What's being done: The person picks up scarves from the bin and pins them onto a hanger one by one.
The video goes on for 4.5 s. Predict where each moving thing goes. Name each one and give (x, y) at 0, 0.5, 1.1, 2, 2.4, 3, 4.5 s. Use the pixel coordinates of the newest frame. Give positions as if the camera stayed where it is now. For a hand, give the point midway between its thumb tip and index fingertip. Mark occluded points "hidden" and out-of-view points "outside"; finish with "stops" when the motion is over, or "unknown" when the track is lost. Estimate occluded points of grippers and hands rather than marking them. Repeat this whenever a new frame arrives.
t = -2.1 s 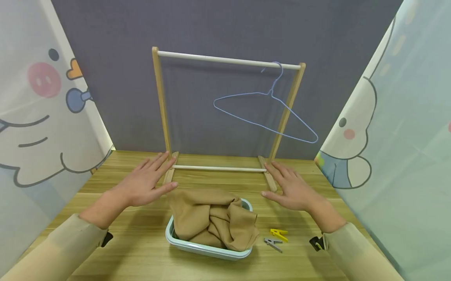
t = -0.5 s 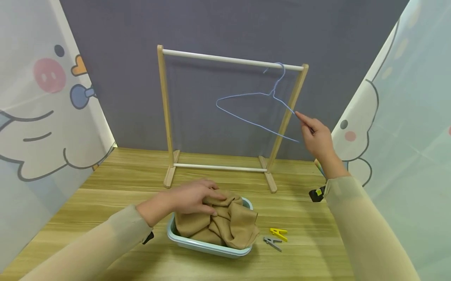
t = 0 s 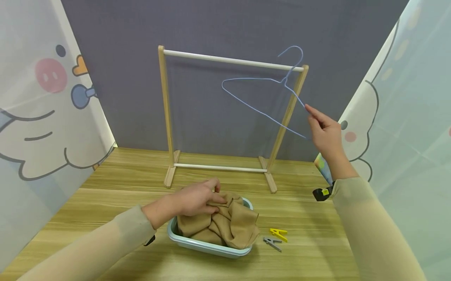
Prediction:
light blue wire hanger: (282, 84) (273, 95) (255, 114) (237, 134) (233, 136) (229, 136) (229, 138)
tan fringed scarf: (218, 221) (222, 217) (217, 204) (215, 191) (216, 181) (219, 190) (219, 194)
left hand: (221, 211) (220, 199) (214, 178) (216, 153) (217, 141) (222, 149) (217, 153)
right hand: (312, 109) (305, 121) (287, 137) (269, 157) (263, 160) stops

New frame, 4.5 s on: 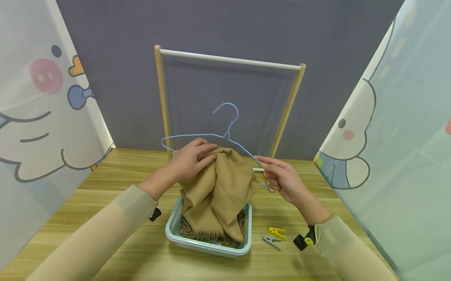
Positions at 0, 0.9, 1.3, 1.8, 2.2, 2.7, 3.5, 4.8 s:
light blue wire hanger: (226, 137) (225, 138) (226, 140) (228, 141) (227, 141) (229, 141) (230, 141) (233, 145)
left hand: (215, 152) (220, 156) (202, 160) (187, 183) (191, 158) (188, 154) (184, 152) (189, 153)
right hand: (259, 161) (259, 163) (260, 163) (262, 165) (261, 166) (264, 166) (264, 165) (269, 169)

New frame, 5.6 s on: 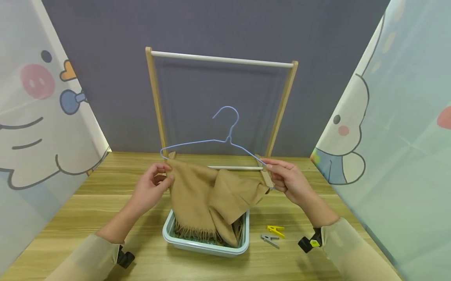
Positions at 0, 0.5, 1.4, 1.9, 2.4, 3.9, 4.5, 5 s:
light blue wire hanger: (228, 142) (227, 145) (221, 142) (216, 142) (215, 142) (213, 141) (211, 139) (214, 136)
tan fringed scarf: (213, 199) (210, 196) (207, 200) (205, 200) (204, 196) (209, 195) stops
pale blue plastic bin: (207, 230) (200, 227) (195, 226) stops
left hand: (168, 175) (164, 160) (219, 187) (225, 182) (227, 162) (238, 165) (243, 180) (233, 178)
right hand: (267, 164) (265, 168) (261, 162) (257, 162) (254, 163) (254, 162) (254, 159) (256, 157)

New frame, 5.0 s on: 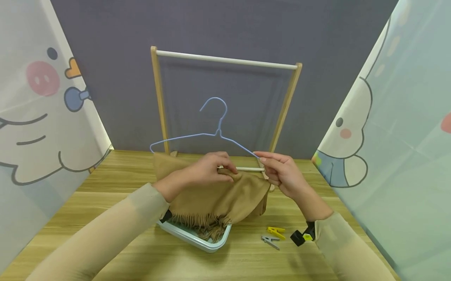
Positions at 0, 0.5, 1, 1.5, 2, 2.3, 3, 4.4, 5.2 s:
light blue wire hanger: (218, 137) (219, 137) (223, 134) (227, 133) (228, 133) (228, 134) (230, 131) (218, 133) (218, 127)
tan fringed scarf: (210, 196) (209, 194) (211, 192) (214, 190) (213, 190) (213, 188) (213, 186) (209, 194) (207, 188)
left hand: (235, 179) (223, 173) (196, 161) (174, 153) (162, 161) (162, 152) (160, 147) (257, 182) (261, 176)
right hand: (259, 158) (259, 159) (263, 158) (268, 158) (268, 157) (268, 158) (269, 156) (260, 155) (260, 149)

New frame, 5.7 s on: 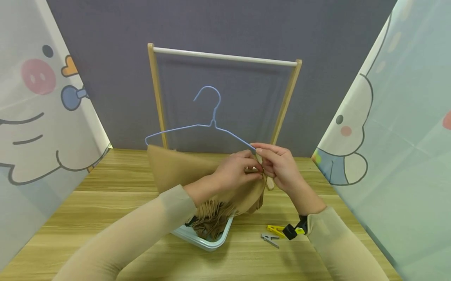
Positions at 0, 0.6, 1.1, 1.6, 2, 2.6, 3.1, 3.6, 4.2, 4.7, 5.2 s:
light blue wire hanger: (212, 127) (218, 130) (224, 130) (227, 132) (229, 131) (227, 134) (229, 134) (226, 136) (221, 133) stops
tan fringed scarf: (204, 189) (211, 190) (213, 186) (214, 185) (216, 185) (216, 188) (217, 190) (215, 193) (211, 190) stops
pale blue plastic bin: (195, 222) (195, 222) (195, 221) (195, 221) (195, 221) (198, 222) (205, 223) stops
left hand: (263, 177) (237, 168) (163, 157) (164, 145) (166, 153) (165, 140) (185, 144) (182, 146) stops
right hand: (256, 148) (260, 151) (265, 152) (266, 156) (269, 155) (270, 155) (273, 149) (266, 150) (282, 186) (282, 234) (283, 235)

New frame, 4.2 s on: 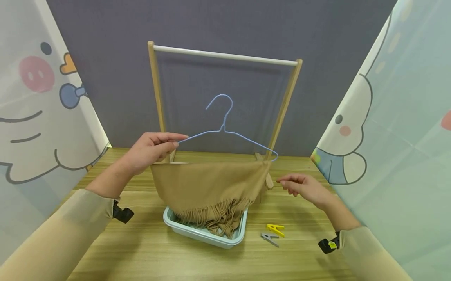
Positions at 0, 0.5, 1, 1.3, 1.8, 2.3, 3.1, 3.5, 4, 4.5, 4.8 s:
yellow clothespin: (276, 229) (276, 229) (276, 228) (277, 224) (268, 194) (232, 170) (190, 162) (181, 164) (178, 166) stops
right hand: (282, 185) (282, 233) (283, 234) (284, 228) (273, 195) (234, 170) (189, 160) (181, 161) (177, 163) (173, 163) (185, 163)

